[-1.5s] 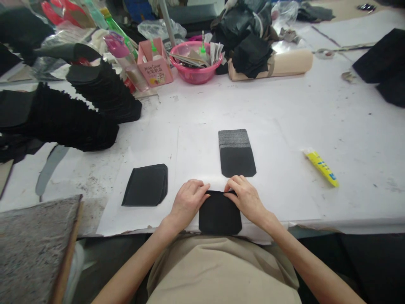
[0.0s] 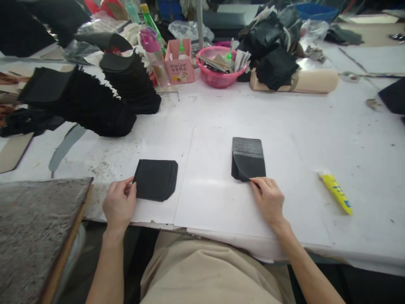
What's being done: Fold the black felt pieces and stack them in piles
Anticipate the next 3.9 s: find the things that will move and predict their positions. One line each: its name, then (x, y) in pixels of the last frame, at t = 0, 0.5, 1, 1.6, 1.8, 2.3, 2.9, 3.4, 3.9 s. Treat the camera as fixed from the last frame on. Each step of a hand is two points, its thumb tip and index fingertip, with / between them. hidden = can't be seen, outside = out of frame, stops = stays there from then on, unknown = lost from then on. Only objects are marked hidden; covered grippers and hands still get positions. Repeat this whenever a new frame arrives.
black felt piece: (248, 168) (284, 170) (224, 218) (225, 221) stops
left hand: (133, 183)/(132, 178) (186, 189)/(190, 185) (213, 209)/(212, 211) (215, 201)/(218, 195) (216, 203)/(218, 199) (215, 204)/(219, 200) (216, 203)/(221, 198) (215, 203)/(220, 200) (212, 204)/(218, 200)
right hand: (253, 183)/(250, 181) (280, 192)/(279, 189) (227, 231)/(227, 234) (229, 200)/(230, 201) (230, 200)/(227, 200) (232, 204)/(225, 201) stops

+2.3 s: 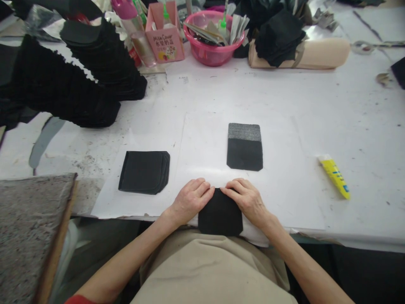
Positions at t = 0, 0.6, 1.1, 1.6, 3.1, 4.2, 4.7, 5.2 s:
left hand: (210, 194)/(214, 190) (211, 193)/(216, 188) (210, 194)/(216, 190) (207, 195)/(213, 190) (200, 196)/(207, 192) (206, 199)/(215, 191) (207, 198)/(220, 190) (209, 198)/(225, 189)
right hand: (228, 194)/(220, 191) (227, 194)/(221, 192) (227, 194)/(219, 190) (227, 194)/(219, 190) (234, 193)/(228, 190) (237, 192)/(230, 191) (242, 191)/(235, 191) (244, 192)/(236, 192)

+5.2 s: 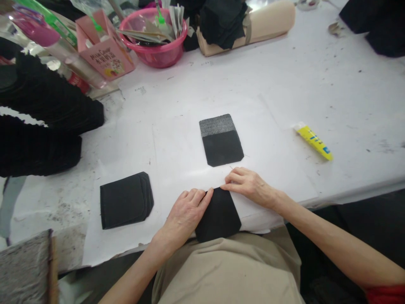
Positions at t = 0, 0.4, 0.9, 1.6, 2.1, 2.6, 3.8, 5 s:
black felt piece: (217, 215) (218, 214) (218, 214) (216, 215) (187, 215) (132, 197) (121, 203) (121, 203)
black felt piece: (223, 147) (223, 147) (223, 147) (223, 147) (223, 147) (223, 147) (240, 147) (226, 164)
left hand: (199, 204)/(212, 190) (200, 204)/(215, 189) (202, 203)/(218, 189) (203, 209)/(209, 199) (171, 203)/(175, 199) (102, 206)/(102, 199) (215, 171)/(214, 158) (217, 160)/(212, 162)
right hand: (229, 187)/(223, 189) (232, 187)/(223, 186) (232, 189)/(223, 186) (222, 191)/(224, 192) (225, 183)/(223, 174) (232, 169)/(222, 158) (257, 145)/(254, 145) (232, 181)/(229, 181)

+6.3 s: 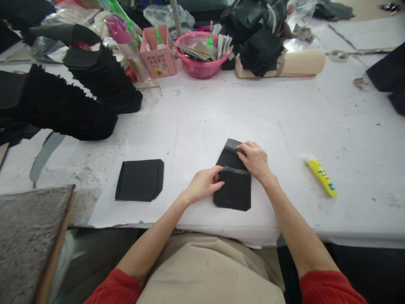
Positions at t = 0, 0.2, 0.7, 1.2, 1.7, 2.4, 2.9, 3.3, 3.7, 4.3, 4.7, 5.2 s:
black felt piece: (232, 189) (225, 200) (217, 208) (217, 208) (215, 211) (213, 215) stops
left hand: (221, 184)/(225, 173) (213, 194)/(217, 178) (204, 204)/(204, 181) (203, 204)/(205, 187) (201, 206)/(204, 195) (207, 194)/(208, 191) (205, 195)/(206, 193) (203, 197)/(208, 194) stops
right hand: (239, 152)/(236, 150) (241, 150)/(240, 150) (247, 153)/(237, 147) (243, 151)/(240, 145) (221, 190)/(220, 187) (220, 193)/(219, 193) (221, 195)/(217, 195) (224, 198)/(216, 194) stops

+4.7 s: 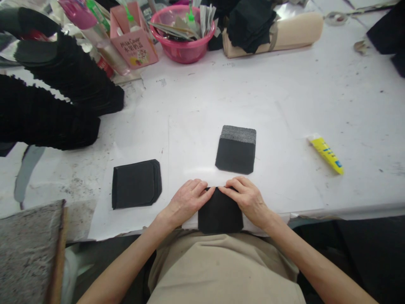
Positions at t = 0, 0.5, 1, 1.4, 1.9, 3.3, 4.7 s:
left hand: (207, 195)/(214, 189) (205, 195)/(213, 189) (200, 196)/(208, 191) (200, 196)/(206, 190) (198, 199)/(205, 190) (200, 198)/(216, 189) (213, 195)/(231, 187)
right hand: (227, 194)/(219, 189) (228, 193)/(220, 190) (228, 193)/(219, 191) (228, 193)/(220, 190) (228, 193)/(220, 190) (242, 191)/(232, 187) (244, 192)/(235, 188)

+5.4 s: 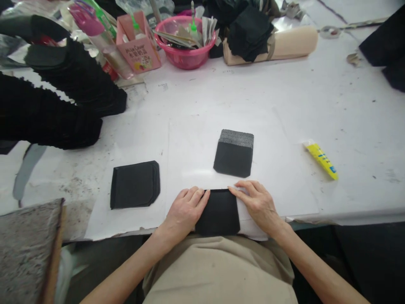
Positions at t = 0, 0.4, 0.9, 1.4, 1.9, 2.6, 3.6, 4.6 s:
black felt piece: (218, 212) (216, 213) (216, 213) (216, 216) (204, 216) (136, 184) (130, 186) (130, 186)
black felt piece: (233, 158) (233, 158) (233, 158) (233, 158) (233, 158) (233, 158) (297, 151) (217, 212)
left hand: (201, 203)/(210, 192) (193, 202)/(198, 196) (192, 202)/(193, 202) (197, 200)/(197, 190) (196, 201)/(198, 201) (118, 190)/(115, 185) (198, 190)/(202, 187) (199, 208)/(199, 208)
right hand: (241, 193)/(230, 188) (242, 192)/(231, 187) (223, 193)/(220, 190) (222, 192)/(222, 195) (226, 188)/(224, 187) (230, 174)/(229, 170) (300, 164)/(303, 166) (222, 194)/(221, 190)

